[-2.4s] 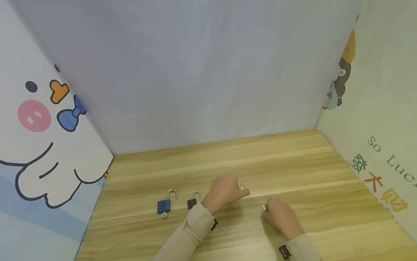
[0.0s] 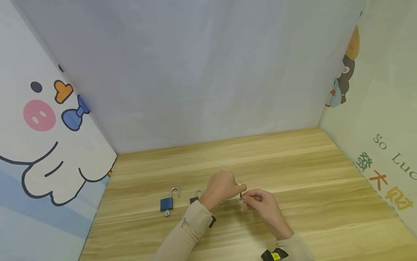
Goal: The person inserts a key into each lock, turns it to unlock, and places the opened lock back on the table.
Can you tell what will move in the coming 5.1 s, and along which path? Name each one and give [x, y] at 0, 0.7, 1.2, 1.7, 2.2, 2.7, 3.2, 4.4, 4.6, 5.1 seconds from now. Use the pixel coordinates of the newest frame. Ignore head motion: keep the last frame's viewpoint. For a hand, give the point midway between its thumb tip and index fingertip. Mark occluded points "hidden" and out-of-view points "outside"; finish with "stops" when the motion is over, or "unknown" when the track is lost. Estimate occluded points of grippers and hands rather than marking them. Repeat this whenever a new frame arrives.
small brass padlock: [238, 184] [238, 184] [237, 183] [236, 184] [236, 184] [235, 184] [235, 187] [233, 198] stops
left hand: [231, 184] [232, 184] [231, 184] [230, 184] [230, 186] [230, 186] [228, 188] [224, 195] stops

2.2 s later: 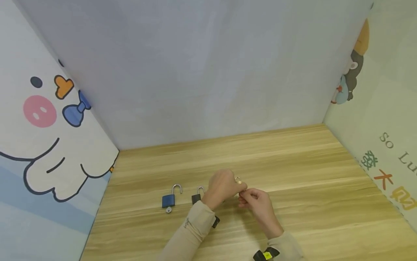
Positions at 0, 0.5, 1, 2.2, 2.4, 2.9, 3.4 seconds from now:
small brass padlock: [238, 182] [238, 182] [238, 185] [235, 196] [234, 196] [234, 197] [238, 189]
left hand: [232, 184] [232, 184] [230, 186] [226, 193] [226, 192] [226, 193] [231, 188]
right hand: [236, 191] [234, 190] [236, 191] [241, 191] [240, 194] [242, 194] [247, 194]

